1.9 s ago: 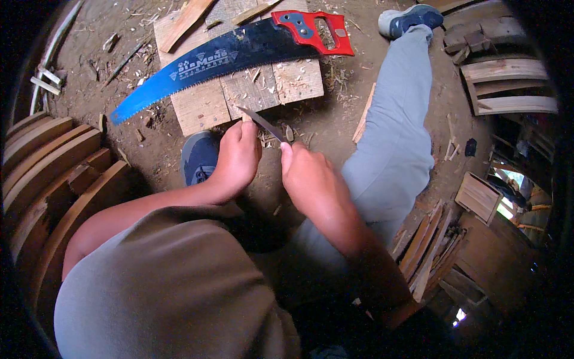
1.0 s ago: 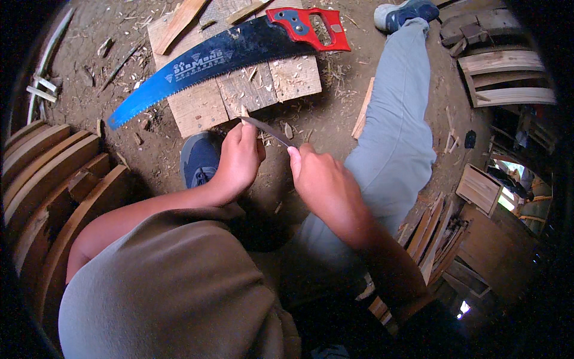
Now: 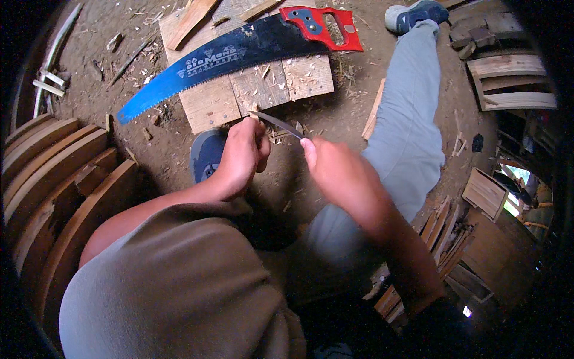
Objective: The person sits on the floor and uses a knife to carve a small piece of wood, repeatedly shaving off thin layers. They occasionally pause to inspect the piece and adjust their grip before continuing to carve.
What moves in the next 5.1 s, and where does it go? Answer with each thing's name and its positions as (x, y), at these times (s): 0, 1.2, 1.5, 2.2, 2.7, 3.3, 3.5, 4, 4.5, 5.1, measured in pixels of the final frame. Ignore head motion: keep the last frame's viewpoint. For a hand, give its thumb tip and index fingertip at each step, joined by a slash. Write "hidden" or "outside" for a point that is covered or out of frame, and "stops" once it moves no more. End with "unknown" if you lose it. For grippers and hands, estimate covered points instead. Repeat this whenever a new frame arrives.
left hand: (270, 146)/(267, 141) (266, 127)/(270, 139) (255, 121)/(260, 142) (256, 119)/(265, 135) (256, 120)/(259, 143) (248, 122)/(245, 139) (262, 120)/(258, 137) (253, 123)/(254, 143) (254, 120)/(256, 142) (264, 122)/(264, 140)
right hand: (309, 142)/(320, 156) (303, 130)/(313, 149) (298, 131)/(312, 152) (300, 135)/(313, 156) (316, 138)/(327, 155) (293, 144)/(302, 161) (298, 135)/(304, 153) (299, 145)/(306, 163) (297, 137)/(301, 156) (304, 147)/(314, 163)

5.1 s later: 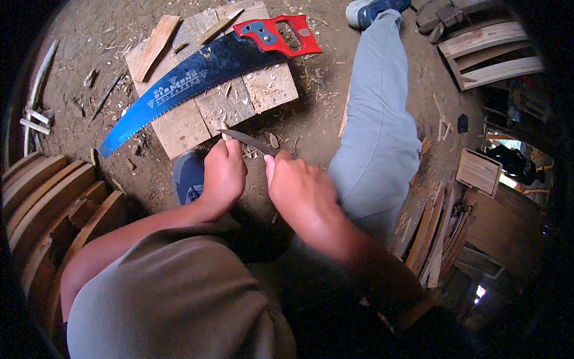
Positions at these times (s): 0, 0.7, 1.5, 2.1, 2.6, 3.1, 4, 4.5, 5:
curved knife with wooden handle: (258, 145) (256, 144) (250, 140) (249, 131) (253, 142) (247, 133) (246, 133) (256, 122) (254, 137)
left hand: (232, 139)/(236, 157) (227, 135)/(235, 157) (226, 137)/(233, 156) (229, 137)/(234, 157) (222, 134)/(232, 153) (231, 141)/(231, 154) (219, 139)/(232, 153) (225, 141)/(240, 150) (230, 138)/(236, 153)
right hand: (271, 157)/(286, 171) (270, 155)/(285, 170) (269, 148)/(282, 165) (264, 137)/(278, 153) (266, 150)/(283, 165) (259, 140)/(273, 157) (260, 142)/(274, 159) (274, 135)/(283, 151) (274, 142)/(286, 156)

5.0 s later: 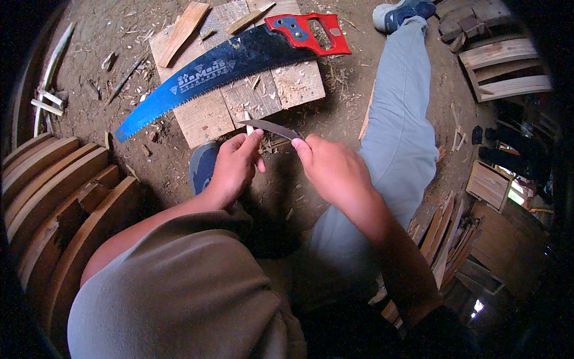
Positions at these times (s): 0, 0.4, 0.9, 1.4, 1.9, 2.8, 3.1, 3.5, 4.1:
curved knife with wooden handle: (283, 132) (276, 130) (277, 129) (274, 126) (288, 130) (285, 137) (282, 133) (285, 136) (287, 137)
left hand: (258, 131)/(262, 147) (248, 128)/(257, 151) (251, 131)/(254, 153) (250, 130)/(251, 151) (261, 133)/(263, 147) (250, 131)/(253, 154) (250, 131)/(254, 151) stops
right hand: (303, 140)/(313, 155) (292, 143)/(307, 154) (292, 140)/(306, 152) (282, 140)/(297, 152) (306, 142)/(320, 154) (304, 145)/(316, 158) (298, 144)/(312, 159) (303, 144)/(317, 160) (308, 143)/(322, 160)

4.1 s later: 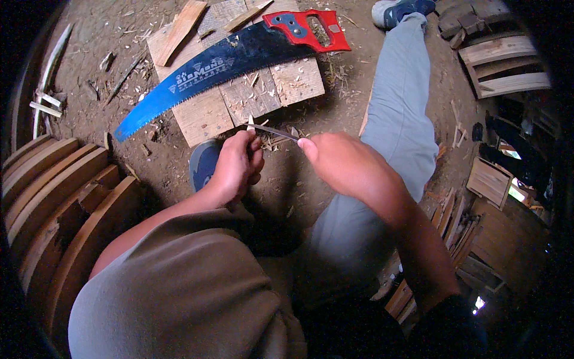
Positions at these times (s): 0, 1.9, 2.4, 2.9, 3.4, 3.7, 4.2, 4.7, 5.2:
curved knife with wooden handle: (287, 135) (281, 133) (286, 128) (286, 135) (286, 136) (286, 134) (279, 134) (279, 128) (274, 96)
small carved wooden peg: (251, 126) (252, 126) (253, 124) (250, 124) (252, 123) (253, 124) (246, 127) (245, 123) (218, 113)
left hand: (251, 129)/(253, 147) (251, 128)/(254, 147) (254, 130)/(258, 149) (257, 134)/(251, 149) (258, 132)/(251, 147) (262, 131)/(253, 147) (255, 136)/(245, 147) (251, 135)/(241, 145) (211, 125)/(216, 153)
right hand: (308, 140)/(322, 157) (297, 144)/(309, 159) (302, 138)/(310, 154) (303, 146)/(316, 165) (300, 146)/(311, 165) (297, 145)/(309, 162) (293, 145)/(305, 162) (287, 140)/(301, 152) (282, 111)/(293, 98)

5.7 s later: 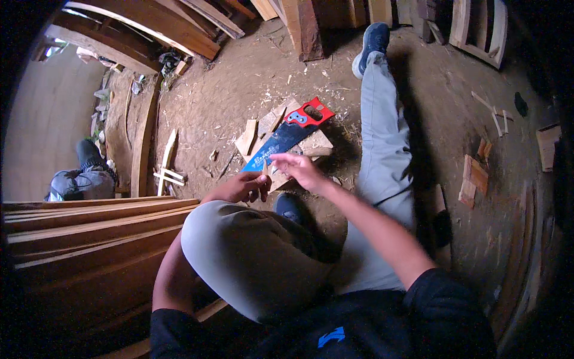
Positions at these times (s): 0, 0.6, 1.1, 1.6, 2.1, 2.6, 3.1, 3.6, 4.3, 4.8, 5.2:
small carved wooden peg: (265, 169) (294, 107) (293, 115) (288, 116) (296, 100) hidden hidden hidden hidden hidden hidden
left hand: (265, 174)/(266, 189) (275, 140)/(274, 141) (290, 121)/(288, 116) (289, 121)/(287, 116) (288, 123)/(285, 121) (272, 146)/(266, 140) (268, 149)/(264, 144) (266, 147)/(267, 140) (269, 135)/(269, 134) (266, 133)/(268, 130) (266, 132)/(269, 127)
right hand: (277, 164)/(273, 160) (299, 111)/(297, 111) (303, 112)/(300, 111) (302, 112)/(292, 111) (301, 96)/(295, 94) (315, 116)/(321, 115) (316, 115)/(320, 111) (316, 111)/(321, 105) (310, 107)/(313, 102) stops

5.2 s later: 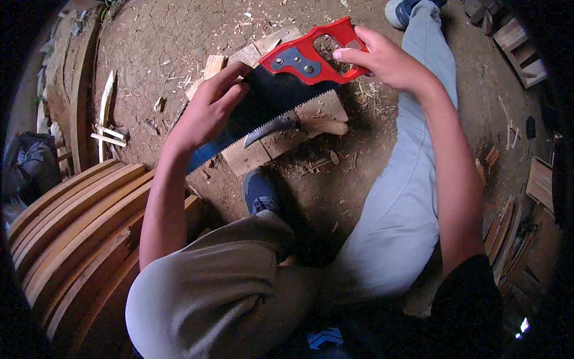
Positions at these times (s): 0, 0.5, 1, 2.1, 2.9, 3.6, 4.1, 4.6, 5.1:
small carved wooden peg: hidden hidden hidden hidden (340, 52) (298, 74) (305, 72) (308, 88) (313, 87)
hand saw with red handle and blue blade: (261, 100) (263, 101) (268, 111) (269, 114) (268, 119) (268, 116) (268, 115) (271, 114) (273, 113)
left hand: (243, 86)/(249, 75) (254, 81)/(256, 75) (278, 83)/(265, 77) (275, 88)/(262, 76) (275, 91)/(262, 80) (277, 86)/(262, 76) (272, 84)/(258, 76) (277, 94)/(263, 79) (279, 96)/(264, 77)
right hand: (336, 54)/(335, 44) (337, 58)/(335, 49) (337, 62)/(334, 56) (331, 63)/(333, 60) (340, 49)/(323, 19) (309, 74)/(298, 61) (305, 82)/(295, 42) (327, 102)/(336, 8) (321, 102)/(333, 33)

